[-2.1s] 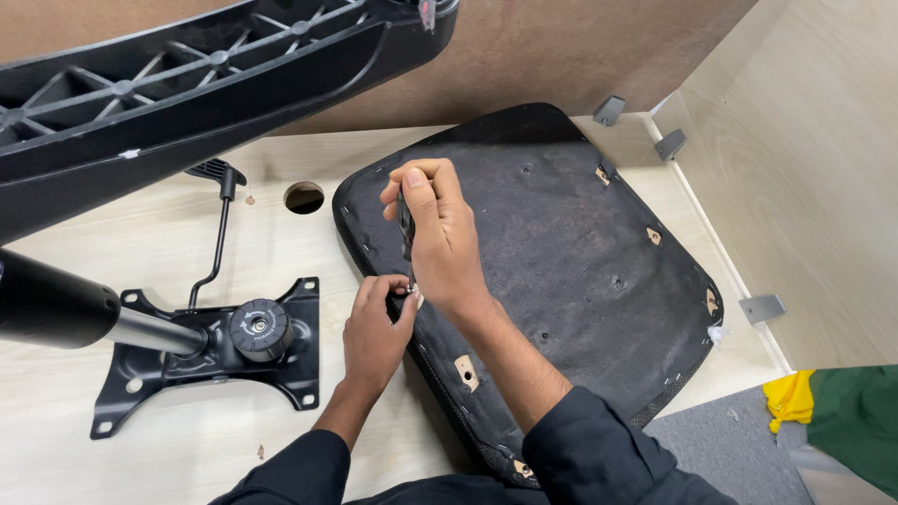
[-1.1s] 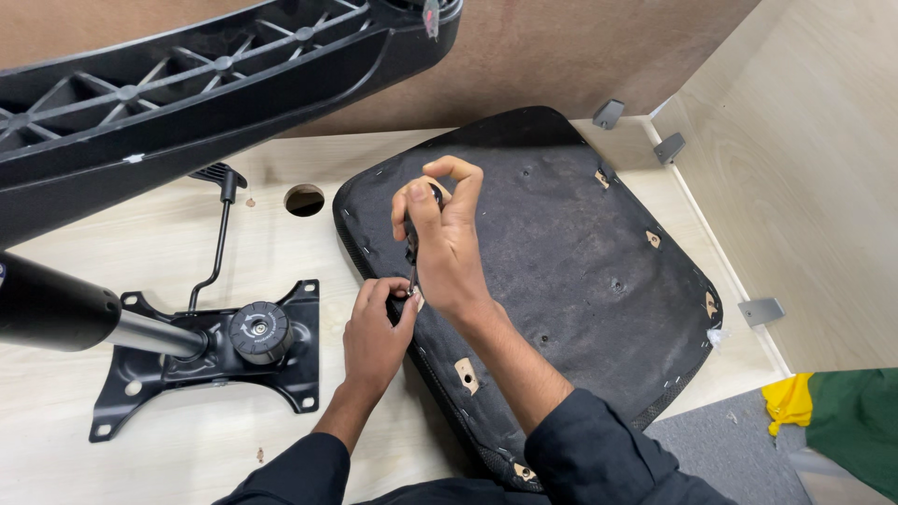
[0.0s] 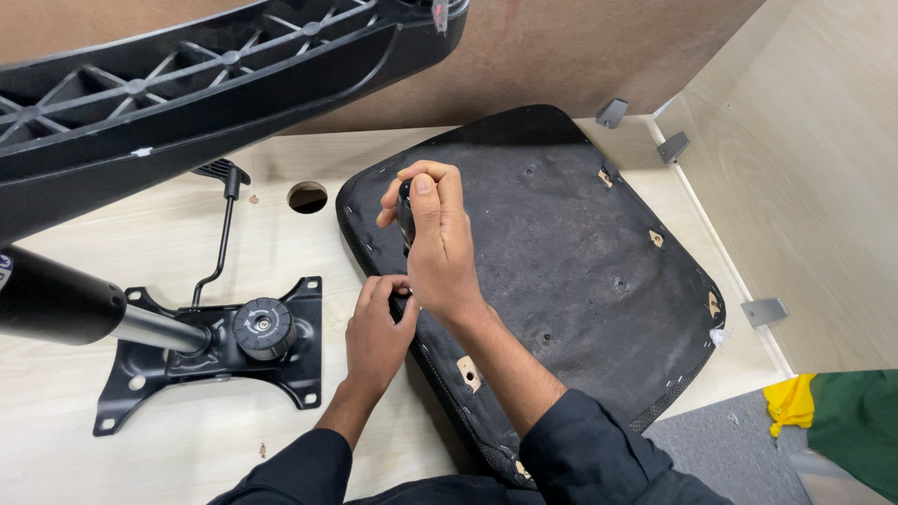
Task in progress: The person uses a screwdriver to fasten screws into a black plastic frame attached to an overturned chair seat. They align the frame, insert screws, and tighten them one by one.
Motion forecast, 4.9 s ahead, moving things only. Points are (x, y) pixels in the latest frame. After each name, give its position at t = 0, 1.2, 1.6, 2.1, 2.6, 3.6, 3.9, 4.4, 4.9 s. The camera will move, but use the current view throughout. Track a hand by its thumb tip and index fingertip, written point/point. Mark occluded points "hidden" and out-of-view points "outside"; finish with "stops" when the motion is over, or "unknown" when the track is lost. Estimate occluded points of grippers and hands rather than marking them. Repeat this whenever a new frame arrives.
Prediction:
right hand: (424, 182)/(398, 183) (421, 170)/(416, 177) (426, 170)/(397, 185) (423, 173)/(395, 190) (427, 167)/(421, 179) (427, 173)/(400, 194) (430, 168)/(432, 178) (447, 168)/(409, 186) (430, 163)/(413, 179)

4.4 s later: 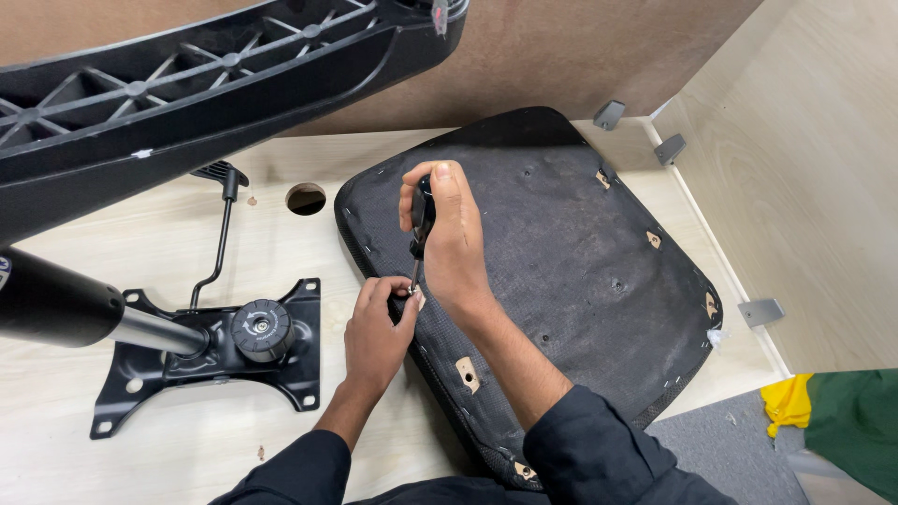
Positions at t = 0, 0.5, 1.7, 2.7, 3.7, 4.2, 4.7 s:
right hand: (444, 168)/(406, 185) (427, 163)/(411, 179) (433, 167)/(434, 177) (425, 175)/(415, 185) (443, 170)/(409, 185) (439, 175)/(413, 184) (426, 174)/(426, 183)

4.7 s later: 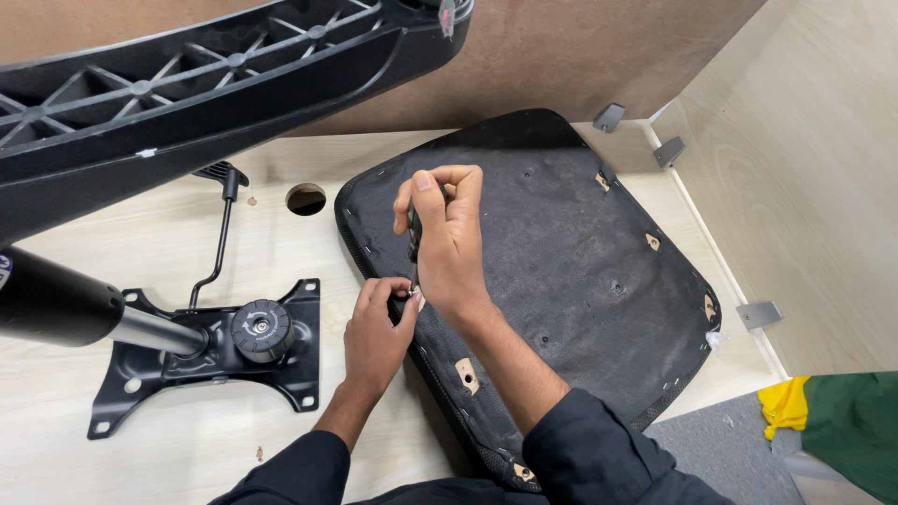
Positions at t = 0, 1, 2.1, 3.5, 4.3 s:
right hand: (426, 176)/(426, 184) (437, 177)/(406, 191) (434, 174)/(431, 180) (444, 177)/(407, 194) (432, 192)/(404, 200)

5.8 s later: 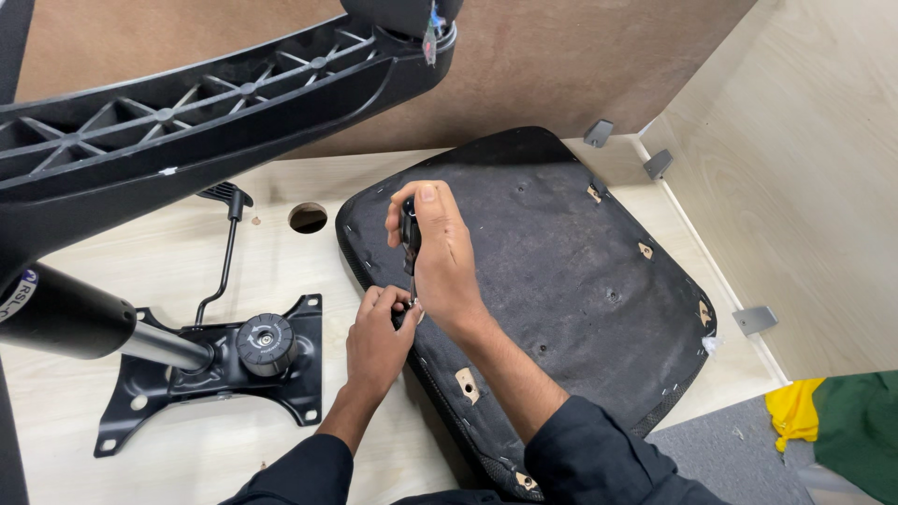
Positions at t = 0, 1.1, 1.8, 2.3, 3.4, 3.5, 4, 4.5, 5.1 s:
right hand: (425, 191)/(396, 207) (432, 186)/(400, 205) (431, 184)/(403, 199) (434, 188)/(398, 201) (425, 189)/(415, 198) (437, 191)/(405, 202) (422, 199)/(408, 209) (419, 203)/(424, 201) (424, 195)/(425, 196)

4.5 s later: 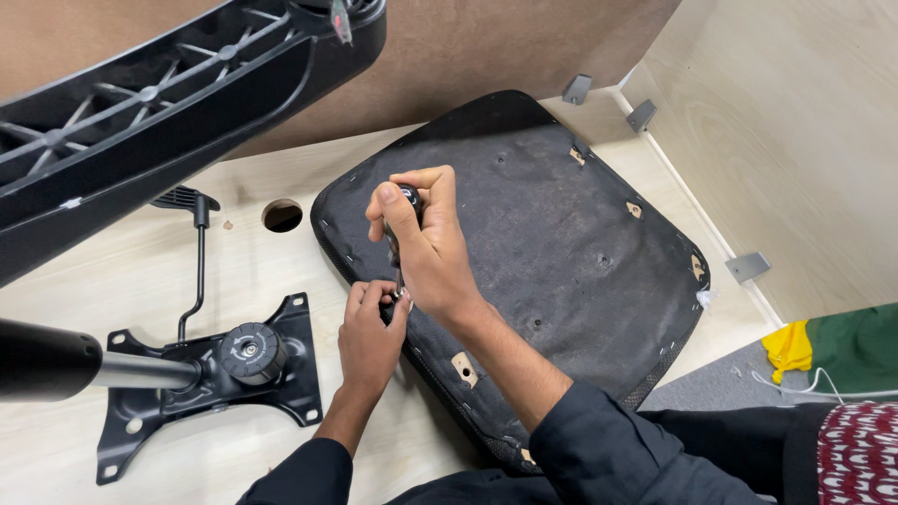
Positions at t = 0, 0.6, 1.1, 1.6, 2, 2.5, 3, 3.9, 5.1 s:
black-handled screwdriver: (394, 240) (394, 236) (398, 238) (404, 232) (405, 233) (443, 241) (467, 267) (607, 274) (655, 236)
black chair seat: (521, 268) (521, 268) (521, 268) (521, 268) (521, 268) (521, 268) (521, 268) (521, 268) (501, 224)
metal screw: (398, 293) (402, 293) (403, 296) (402, 292) (403, 295) (391, 288) (401, 281) (537, 302) (608, 223)
left hand: (409, 296)/(398, 294) (410, 298)/(398, 298) (410, 296)/(398, 297) (410, 297)/(405, 289) (409, 295)/(400, 299) (403, 285)/(394, 297) (385, 262)/(403, 280) (543, 273)/(544, 267) (625, 219)/(622, 221)
right hand: (388, 191)/(395, 187) (393, 181)/(395, 182) (397, 179)/(403, 179) (426, 177)/(386, 188) (429, 182)/(384, 199) (466, 187)/(427, 214) (433, 258)/(437, 250) (590, 269)/(608, 256) (634, 239)/(642, 246)

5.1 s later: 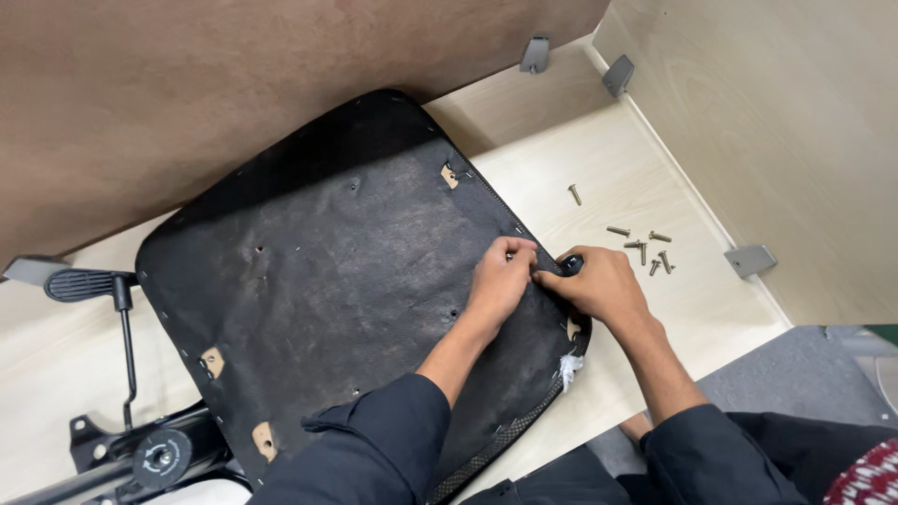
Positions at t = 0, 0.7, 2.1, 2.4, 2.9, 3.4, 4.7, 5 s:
black-handled screwdriver: (570, 265) (618, 260) (655, 292) (654, 291) (650, 284) (662, 285) (677, 284) (672, 283)
metal screw: (511, 257) (556, 235) (598, 251) (600, 251) (606, 247) (607, 239) hidden hidden
left hand: (527, 252)/(532, 248) (557, 247)/(566, 225) (602, 256)/(610, 256) (612, 257)/(611, 254) (617, 252)/(613, 247) (609, 249)/(613, 238) (616, 238)/(615, 202) (644, 257)/(641, 211)
right hand: (538, 277)/(561, 274) (587, 269)/(607, 250) (636, 303)/(640, 282) (633, 302)/(640, 282) (633, 297)/(644, 277) (632, 295)/(667, 268) (644, 267)/(670, 217) (640, 259)/(663, 213)

